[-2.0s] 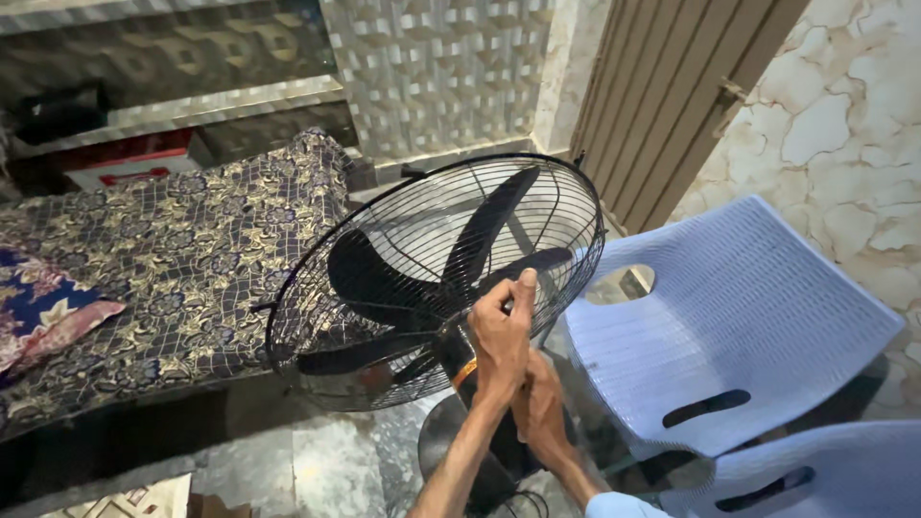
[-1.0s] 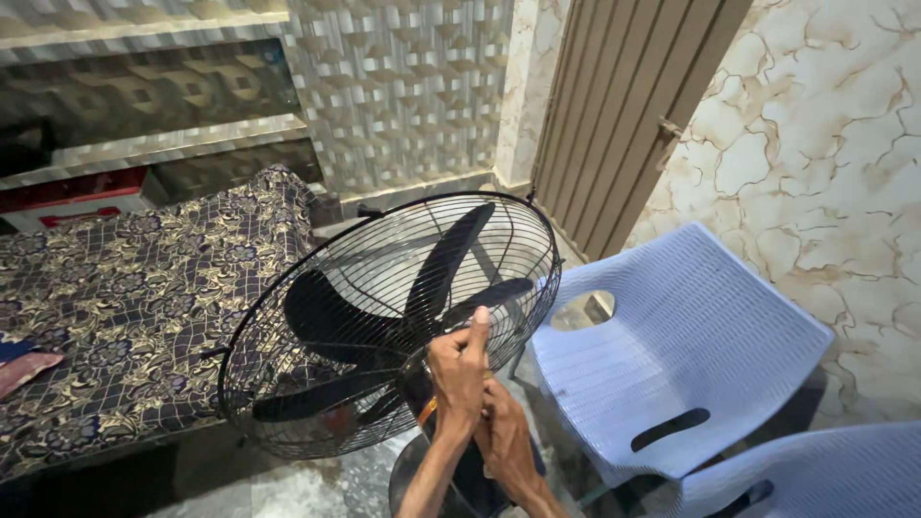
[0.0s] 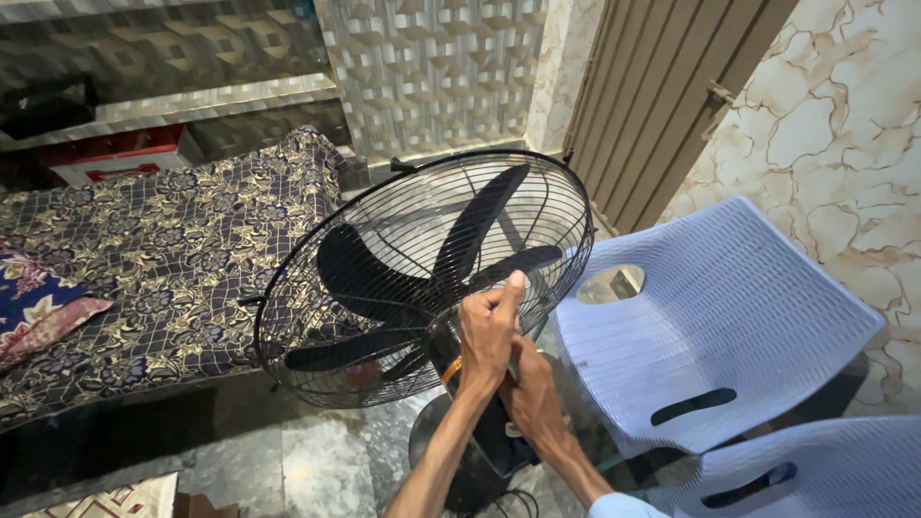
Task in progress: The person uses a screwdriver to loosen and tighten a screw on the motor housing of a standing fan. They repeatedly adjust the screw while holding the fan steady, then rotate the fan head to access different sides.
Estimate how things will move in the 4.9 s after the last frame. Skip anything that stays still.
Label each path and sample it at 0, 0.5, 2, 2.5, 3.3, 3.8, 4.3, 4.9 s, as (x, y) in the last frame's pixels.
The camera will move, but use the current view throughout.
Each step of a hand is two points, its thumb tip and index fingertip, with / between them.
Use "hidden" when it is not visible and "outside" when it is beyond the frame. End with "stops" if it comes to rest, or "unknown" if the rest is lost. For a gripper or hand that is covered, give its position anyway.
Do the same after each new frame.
left hand: (518, 275)/(515, 322) (526, 295)/(527, 266) (551, 302)/(547, 299) (520, 285)/(506, 338) (519, 277)/(502, 332) (504, 270)/(503, 328) (525, 273)/(505, 326) (507, 293)/(512, 321)
right hand: (496, 363)/(500, 330) (499, 364)/(467, 322) (515, 359)/(506, 372) (494, 382)/(490, 368) (504, 373)/(497, 349) (491, 379)/(499, 352) (485, 379)/(494, 355) (489, 389)/(502, 358)

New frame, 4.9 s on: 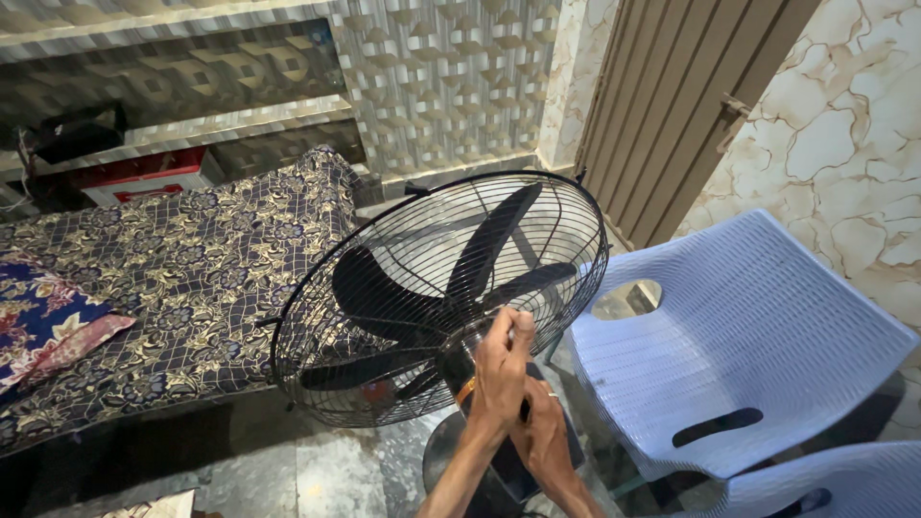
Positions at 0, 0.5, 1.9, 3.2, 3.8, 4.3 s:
screwdriver with olive-green handle: (511, 335) (505, 364) hidden hidden hidden hidden
left hand: (523, 313)/(528, 342) (510, 313)/(515, 338) (511, 310)/(512, 349) (511, 314)/(520, 336) (504, 312)/(510, 347) (509, 307)/(519, 336)

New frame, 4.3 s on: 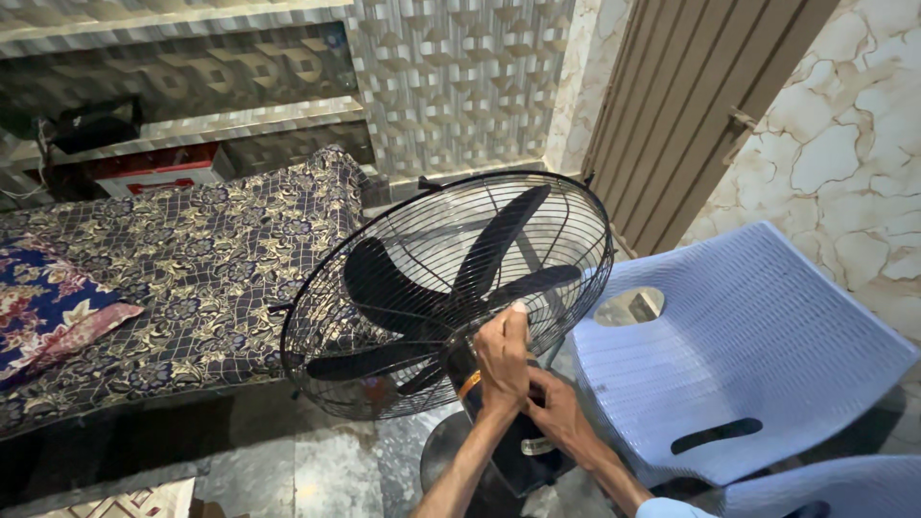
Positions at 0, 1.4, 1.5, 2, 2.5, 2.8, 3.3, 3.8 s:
right hand: (516, 398)/(512, 374) (561, 413)/(569, 393) (594, 424)/(598, 414) (547, 479)/(530, 485) (549, 483)/(533, 491) (544, 493)/(533, 490) (588, 421)/(592, 416) (498, 399)/(508, 378)

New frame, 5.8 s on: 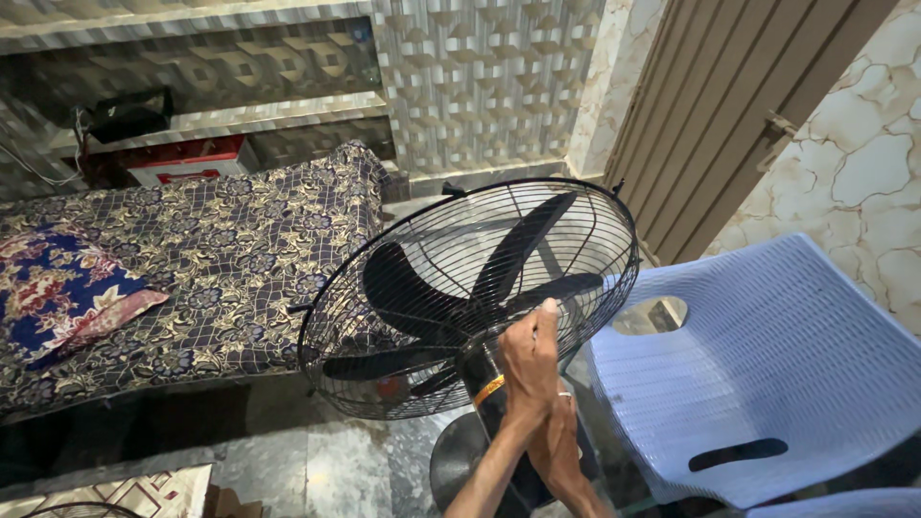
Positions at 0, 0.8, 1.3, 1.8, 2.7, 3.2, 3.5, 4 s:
screwdriver with olive-green handle: (535, 334) (526, 328) (520, 324) (521, 339) (443, 319) (416, 348) stops
left hand: (548, 302)/(551, 334) (538, 300)/(538, 337) (536, 299)/(533, 330) (542, 345)/(526, 327) (449, 319)/(440, 306) (408, 344)/(395, 333) stops
right hand: (526, 418)/(552, 387) (520, 408)/(533, 381) (517, 402)/(526, 381) (517, 390)/(518, 386) (503, 389)/(510, 369) (446, 363)/(433, 364) (448, 360)/(448, 353) (447, 358)/(449, 351)

